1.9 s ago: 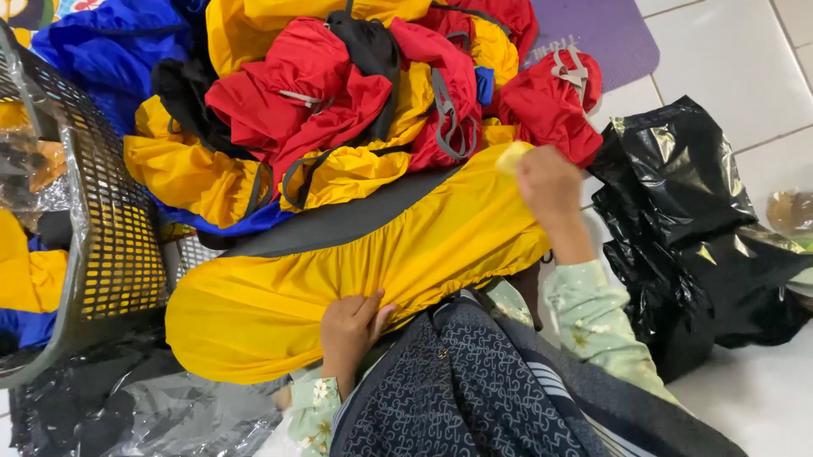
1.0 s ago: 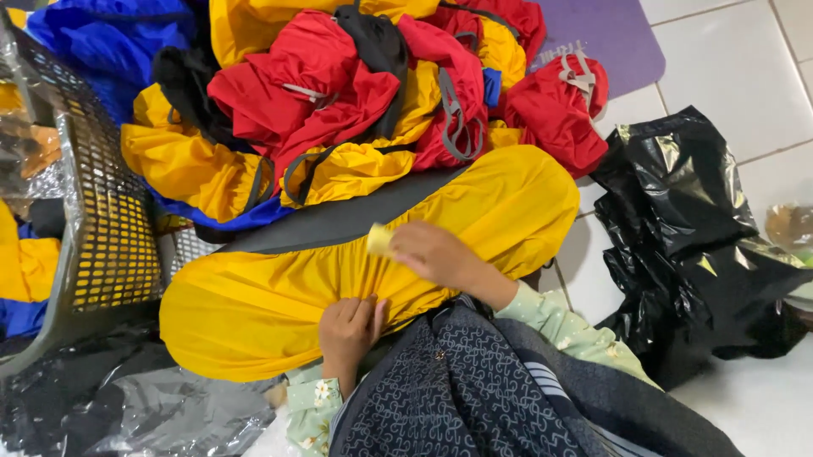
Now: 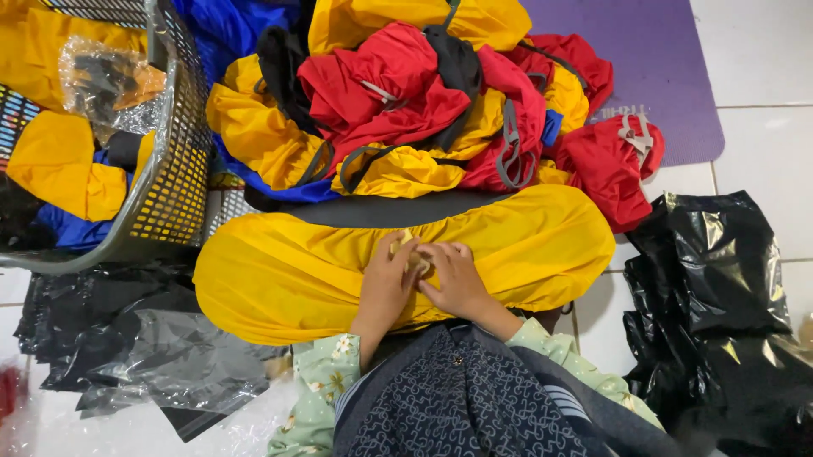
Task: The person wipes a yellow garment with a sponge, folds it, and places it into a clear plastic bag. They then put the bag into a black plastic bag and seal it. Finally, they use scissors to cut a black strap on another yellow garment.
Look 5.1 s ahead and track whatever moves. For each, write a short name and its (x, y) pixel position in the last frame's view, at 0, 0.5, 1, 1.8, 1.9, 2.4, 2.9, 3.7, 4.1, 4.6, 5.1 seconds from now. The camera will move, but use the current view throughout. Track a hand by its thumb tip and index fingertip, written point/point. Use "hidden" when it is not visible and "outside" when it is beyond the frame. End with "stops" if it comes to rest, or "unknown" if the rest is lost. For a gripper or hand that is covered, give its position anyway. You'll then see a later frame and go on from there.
yellow fabric cover with gray trim: (404, 269) (397, 268) (401, 268) (397, 267) (397, 267) (397, 272) (402, 274) (410, 272) (456, 273) (539, 239) (603, 239)
yellow sponge: (409, 249) (294, 239) (363, 262) (626, 265) (651, 278) (582, 303) (593, 304) stops
left hand: (421, 264)/(416, 239) (289, 235)/(284, 239) (360, 261)/(355, 257) (241, 248)/(224, 242) (177, 271)/(170, 265) (182, 282)/(209, 270) (181, 251)/(217, 242) (182, 298)/(202, 319) (313, 274)/(335, 289) (392, 299)/(406, 277) (455, 328)/(471, 313)
right hand: (421, 280)/(416, 248) (419, 271)/(424, 246) (421, 274)/(422, 249) (633, 266)/(650, 266) (666, 282)/(673, 280) (608, 291)/(611, 287) (548, 271)/(558, 254) (479, 273)/(484, 242) (516, 265)/(511, 250) (779, 235)/(752, 237) (784, 185)/(737, 190)

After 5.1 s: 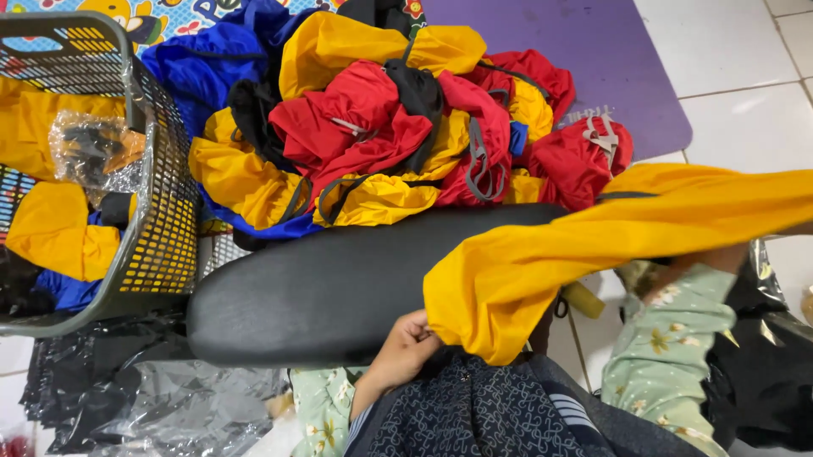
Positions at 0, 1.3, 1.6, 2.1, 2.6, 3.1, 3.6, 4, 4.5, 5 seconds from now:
yellow fabric cover with gray trim: (584, 239) (362, 267) (391, 183) (372, 202) (380, 218) (395, 254) (393, 258) (393, 252) (387, 255) (396, 257)
yellow sponge: (583, 301) (583, 301) (583, 301) (583, 301) (583, 301) (583, 301) (578, 297) (631, 261) (550, 243) (580, 224)
left hand: (443, 342)/(456, 324) (164, 330)/(185, 317) (148, 258)/(118, 250) (165, 246)/(152, 208) (157, 300)/(154, 289) (242, 356)/(240, 357) (439, 294)/(447, 268) (444, 296)/(447, 280) (450, 310)/(459, 301) (458, 308)/(464, 298)
right hand: (745, 166)/(703, 176) (556, 222)/(561, 214) (594, 197)/(599, 181) (605, 218)/(605, 214) (608, 199)/(621, 186) (624, 270)/(624, 265) (579, 320)/(589, 294) (623, 260)/(647, 252) (549, 254)/(554, 230) (560, 237)/(576, 221)

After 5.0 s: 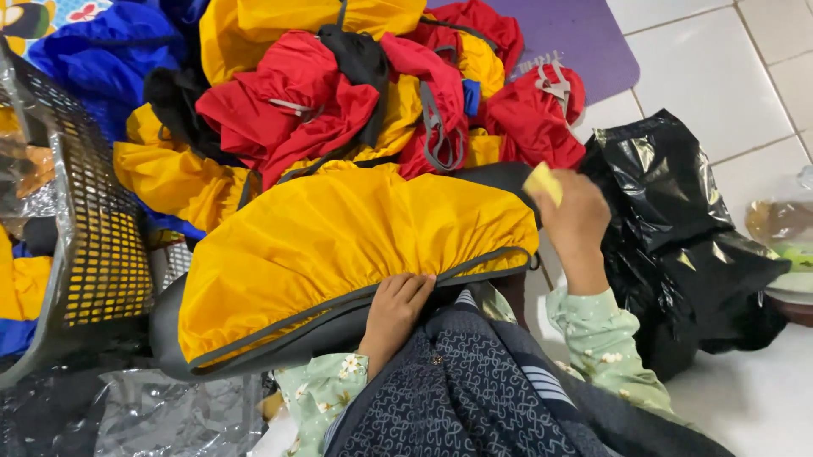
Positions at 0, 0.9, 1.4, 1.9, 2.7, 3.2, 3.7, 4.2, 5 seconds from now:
yellow sponge: (544, 185) (492, 175) (452, 196) (413, 234) (390, 178) (363, 298) (368, 271) (364, 271) (179, 290)
left hand: (430, 289)/(436, 279) (432, 291)/(437, 285) (410, 297)/(411, 284) (407, 297)/(405, 288) (392, 311)/(389, 305) (367, 303)/(344, 280) (369, 285)/(355, 265) (361, 284)/(347, 256) (200, 300)/(176, 296)
right hand: (526, 201)/(540, 182) (478, 192)/(490, 172) (450, 216)/(454, 191) (414, 240)/(414, 214) (392, 198)/(387, 176) (365, 297)/(359, 287) (358, 328)/(361, 310) (352, 321)/(358, 314) (353, 320)/(338, 311)

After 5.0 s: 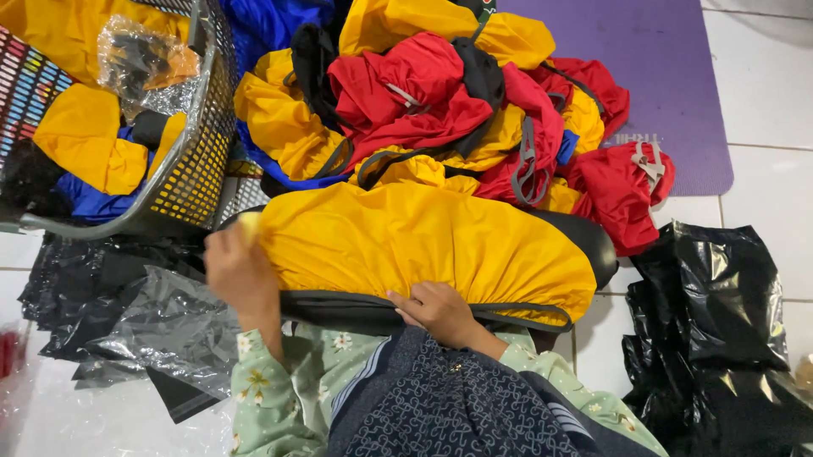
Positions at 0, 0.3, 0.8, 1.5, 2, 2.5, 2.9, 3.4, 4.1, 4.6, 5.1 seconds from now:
yellow fabric cover with gray trim: (417, 251) (412, 250) (411, 252) (407, 255) (416, 254) (412, 284) (416, 250) (408, 264) (410, 255) (417, 258) (415, 266)
yellow sponge: (248, 227) (346, 276) (299, 292) (166, 289) (202, 256) (313, 248) (406, 275) (457, 205) (437, 282) (471, 289) (551, 271)
left hand: (269, 241)/(253, 230) (344, 279)/(330, 255) (301, 296)/(283, 274) (190, 288)/(157, 285) (228, 256)/(201, 250) (334, 242)/(305, 216) (410, 277)/(393, 265) (435, 322)/(417, 294) (435, 310)/(437, 302) (471, 322)/(479, 309) (504, 324)/(503, 316)
right hand: (397, 308)/(386, 294) (398, 305)/(387, 291) (397, 307)/(386, 293) (394, 310)/(383, 296) (398, 308)/(391, 296) (402, 314)/(401, 295) (428, 284)/(417, 246) (458, 222)/(466, 211) (452, 276)/(457, 263) (483, 291)/(494, 286) (554, 291)/(565, 281)

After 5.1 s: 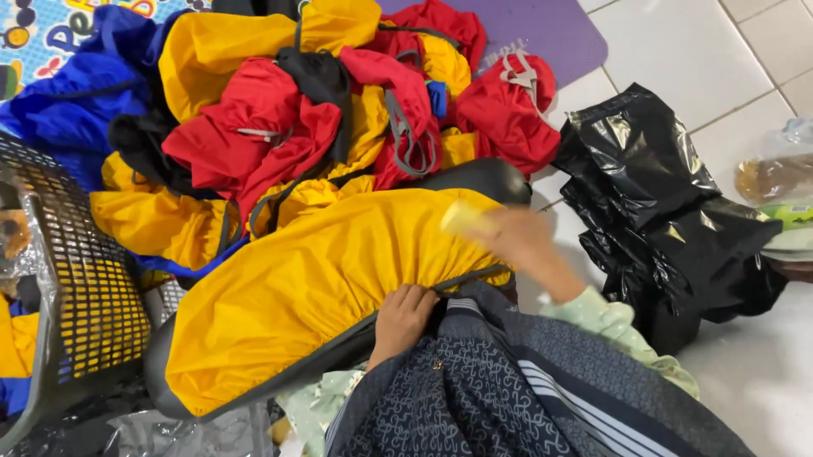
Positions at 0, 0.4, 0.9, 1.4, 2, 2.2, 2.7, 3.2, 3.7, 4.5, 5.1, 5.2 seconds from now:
yellow fabric cover with gray trim: (337, 279) (338, 278) (335, 277) (307, 280) (299, 290) (294, 289) (287, 287) (283, 289) (319, 265) (329, 245) (324, 270) (320, 266)
yellow sponge: (467, 221) (496, 224) (505, 262) (377, 251) (407, 193) (384, 243) (362, 266) (367, 275) (373, 262) (334, 293) (438, 197) (429, 229)
left hand: (441, 294)/(437, 287) (438, 290)/(436, 280) (436, 288)/(444, 271) (428, 309)/(423, 304) (418, 300)/(395, 281) (416, 298)/(394, 278) (398, 307)/(367, 283) (206, 378)/(184, 396) (377, 303)/(347, 277) (384, 297)/(363, 285) (389, 310)/(377, 289) (403, 315)/(373, 287)
right hand: (477, 239)/(485, 223) (508, 240)/(520, 234) (515, 269)/(508, 268) (397, 252)/(385, 256) (418, 208)/(424, 195) (400, 244)/(410, 229) (364, 274)/(381, 257) (365, 288)/(379, 270) (378, 265)/(391, 267) (345, 283)/(341, 268) (430, 213)/(442, 213) (429, 233)/(436, 229)

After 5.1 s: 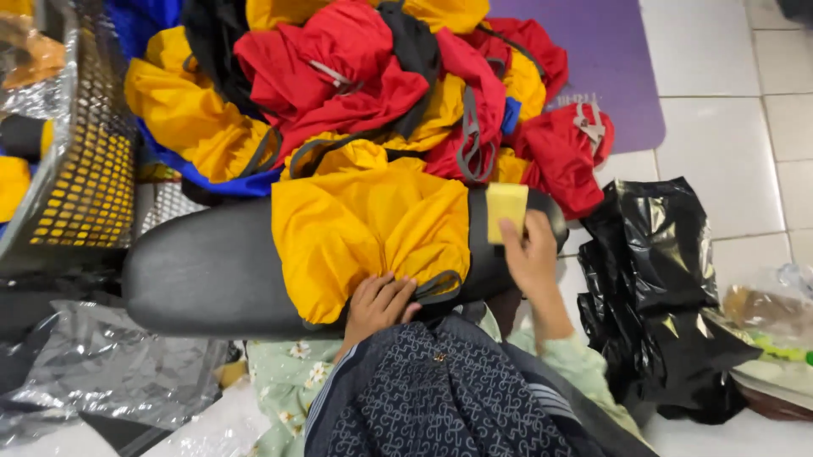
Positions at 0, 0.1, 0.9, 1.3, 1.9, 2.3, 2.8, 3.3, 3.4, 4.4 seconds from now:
yellow fabric cover with gray trim: (368, 239) (367, 234) (346, 242) (341, 240) (347, 239) (353, 254) (341, 255) (343, 262) (335, 264) (402, 247)
yellow sponge: (506, 212) (484, 238) (401, 265) (401, 252) (376, 284) (459, 240) (306, 267) (377, 204) (367, 220) (449, 189)
left hand: (423, 301)/(420, 277) (437, 311)/(417, 273) (386, 321)/(370, 304) (367, 299)/(367, 272) (356, 297)/(357, 277) (348, 317)/(343, 308) (277, 295)/(251, 276) (289, 294)/(264, 286) (288, 299)/(264, 295) (415, 315)/(408, 320)
right hand: (493, 223)/(501, 228) (486, 242)/(488, 241) (402, 273)/(396, 269) (403, 261)/(393, 253) (385, 275)/(399, 267) (458, 255)/(458, 245) (316, 276)/(329, 261) (374, 217)/(390, 218) (371, 235)/(381, 232) (440, 210)/(456, 213)

